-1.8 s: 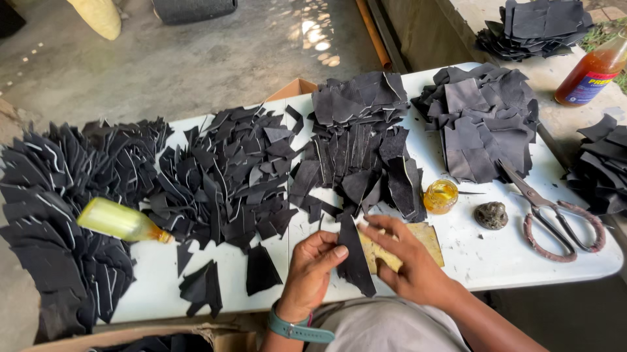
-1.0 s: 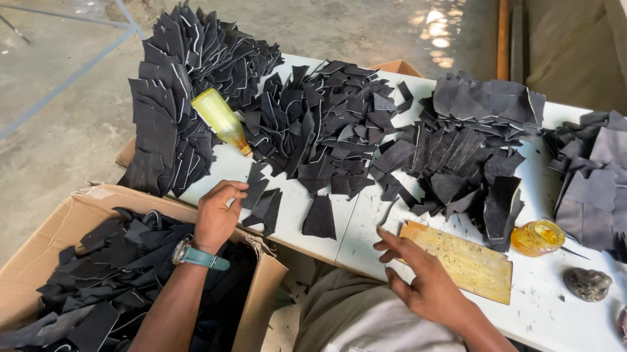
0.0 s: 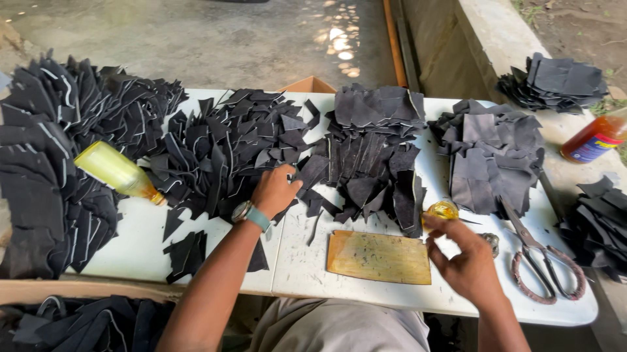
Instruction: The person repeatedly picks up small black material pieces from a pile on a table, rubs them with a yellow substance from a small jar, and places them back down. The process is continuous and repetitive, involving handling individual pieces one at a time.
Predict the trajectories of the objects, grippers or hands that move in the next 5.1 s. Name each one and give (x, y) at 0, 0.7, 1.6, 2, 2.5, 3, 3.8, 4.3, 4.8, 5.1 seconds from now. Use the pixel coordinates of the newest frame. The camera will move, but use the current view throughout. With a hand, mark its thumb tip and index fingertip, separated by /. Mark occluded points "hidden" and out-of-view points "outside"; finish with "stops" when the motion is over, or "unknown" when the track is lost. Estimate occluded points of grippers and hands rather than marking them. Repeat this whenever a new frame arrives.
short black rectangular material piece: (312, 171) (320, 191) (342, 214) (337, 223) (366, 244) (361, 243) (352, 232) (346, 210) stops
left hand: (300, 182)/(293, 170) (318, 195)/(312, 179) (334, 216)/(330, 186) (340, 223)/(339, 208) (367, 239)/(370, 214) (363, 238)/(368, 213) (354, 226)/(353, 211) (354, 234)/(346, 188) (352, 234)/(347, 186) (349, 236)/(349, 190)
right hand: (428, 244)/(424, 216) (437, 231)/(435, 214) (440, 228)/(448, 224) (455, 227)/(449, 197) (408, 273)/(396, 227) (398, 261)/(387, 220) (389, 280)/(382, 226) (378, 272)/(365, 229) (386, 277)/(372, 259) (382, 285)/(360, 265)

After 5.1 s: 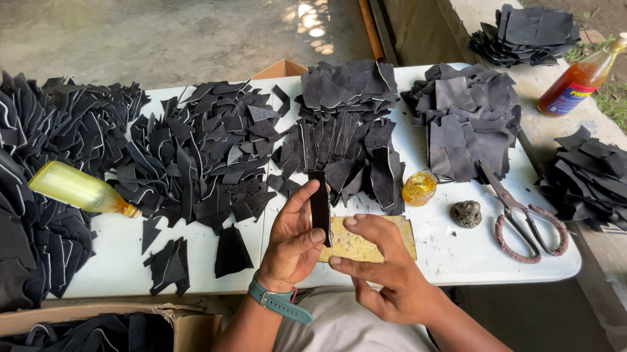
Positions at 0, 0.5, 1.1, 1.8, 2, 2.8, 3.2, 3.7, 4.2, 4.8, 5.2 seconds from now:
short black rectangular material piece: (319, 207) (324, 230) (322, 230) (279, 226) (188, 226) (178, 267) stops
long black pointed material piece: hidden hidden hidden hidden hidden hidden (251, 202) (317, 215) (337, 240) (331, 236) (332, 234)
left hand: (319, 235)/(317, 184) (320, 248)/(322, 202) (322, 236)/(302, 187) (277, 229)/(272, 224) (177, 245)/(169, 237) (169, 253)/(167, 235) (245, 216)/(245, 207) (309, 202)/(306, 198) (330, 227)/(329, 207) (328, 222)/(331, 210) (333, 228)/(334, 211)
right hand: (361, 280)/(333, 265) (366, 246)/(345, 224) (377, 223)/(372, 179) (366, 252)/(347, 214) (368, 247)/(354, 209) (370, 247)/(359, 213) (410, 230)/(408, 198) (449, 213)/(445, 181) (420, 208)/(413, 185) (426, 206)/(419, 197) (443, 213)/(434, 186)

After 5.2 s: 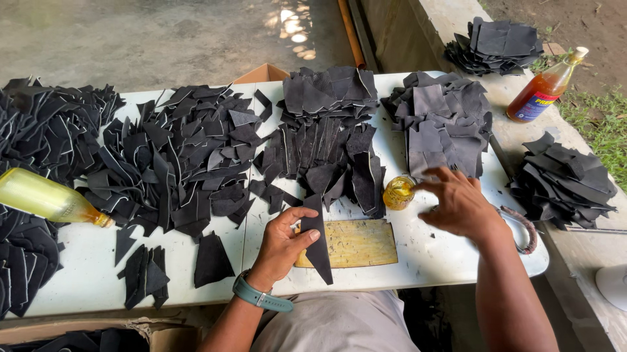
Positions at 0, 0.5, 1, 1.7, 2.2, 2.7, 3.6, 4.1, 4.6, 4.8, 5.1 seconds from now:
long black pointed material piece: (315, 240) (322, 252) (318, 255) (313, 241) (310, 239) (315, 223) (297, 201) (286, 195) (308, 228) (308, 223) (311, 234)
left hand: (317, 234)/(318, 217) (322, 237)/(326, 206) (320, 236)/(323, 206) (313, 223)/(313, 208) (308, 235)/(310, 222) (317, 235)/(313, 206) (311, 225)/(294, 180) (300, 218)/(279, 174) (308, 236)/(307, 194) (308, 233)/(306, 191) (311, 241)/(312, 198)
right hand: (422, 218)/(414, 192) (377, 270)/(356, 214) (355, 264)/(339, 228) (341, 285)/(329, 256) (410, 204)/(408, 194) (417, 255)/(362, 200) (357, 296)/(320, 227) (339, 297)/(323, 231) (344, 284)/(336, 237) (333, 301)/(315, 266) (334, 276)/(321, 239)

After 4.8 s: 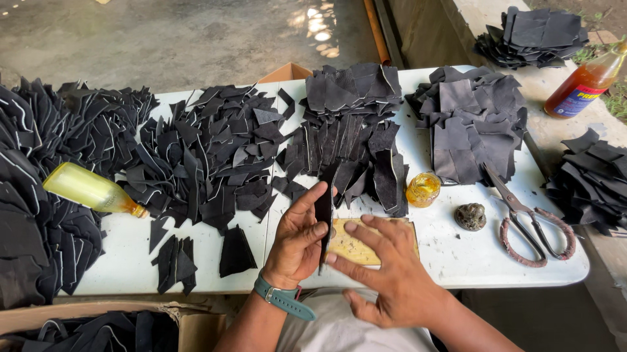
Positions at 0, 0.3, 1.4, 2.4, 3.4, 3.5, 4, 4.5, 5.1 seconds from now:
long black pointed material piece: (325, 217) (328, 228) (332, 246) (382, 136) stops
small black angular material piece: hidden hidden hidden hidden hidden hidden (243, 161) (339, 204) (347, 210)
left hand: (325, 227)/(324, 186) (327, 235)/(330, 193) (327, 253)/(337, 214) (365, 144)/(375, 145) (244, 193)/(249, 189) (249, 201)/(247, 196) (244, 187)/(241, 168) (330, 212)/(330, 196) (345, 214)/(349, 200)
right hand: (349, 294)/(331, 260) (350, 270)/(338, 233) (376, 225)/(367, 193) (447, 206)/(467, 170) (386, 267)/(388, 209) (390, 264)/(390, 212) (423, 207)/(427, 185) (423, 208)/(420, 192) (444, 218)/(433, 192)

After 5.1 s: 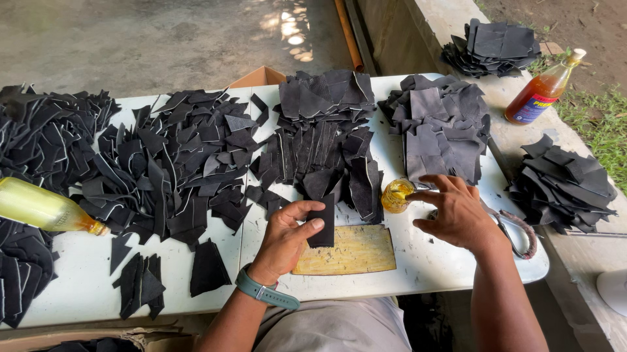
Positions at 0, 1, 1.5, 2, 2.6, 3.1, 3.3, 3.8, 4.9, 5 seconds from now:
small black angular material piece: (321, 221) (327, 235) (322, 232) (323, 239) (316, 225) (310, 222) (310, 223) (315, 231) (202, 238) (186, 249)
left hand: (320, 225)/(323, 210) (324, 239)/(328, 208) (319, 235)/(321, 204) (320, 243)/(323, 210) (315, 230)/(312, 199) (310, 227)/(306, 199) (312, 228)/(308, 200) (317, 235)/(313, 208) (197, 249)/(191, 247) (181, 260)/(176, 257)
right hand: (417, 225)/(406, 199) (358, 275)/(343, 233) (361, 289)/(349, 248) (349, 270)/(337, 225) (353, 282)/(332, 244) (355, 274)/(339, 252) (350, 279)/(334, 259) (350, 246)/(337, 218) (350, 257)/(349, 221) (349, 257)/(347, 221)

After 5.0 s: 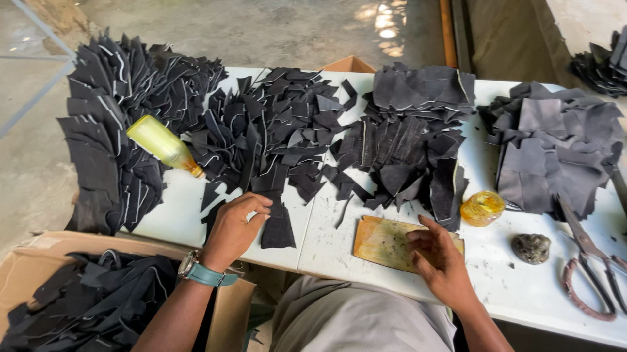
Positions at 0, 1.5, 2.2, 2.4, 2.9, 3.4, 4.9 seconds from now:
black tapered material strip: hidden (301, 154) (393, 236) (389, 249) (393, 242) (389, 249) (381, 240)
left hand: (265, 213)/(263, 210) (310, 157)/(305, 154) (375, 252)/(373, 228) (387, 256)/(391, 243) (385, 230)/(392, 208) (389, 239)/(396, 212) (380, 239)/(391, 208)
right hand: (414, 256)/(421, 220) (413, 258)/(418, 222) (404, 229)/(423, 177) (401, 228)/(422, 171) (433, 281)/(416, 224) (418, 252)/(422, 206) (408, 273)/(411, 214)

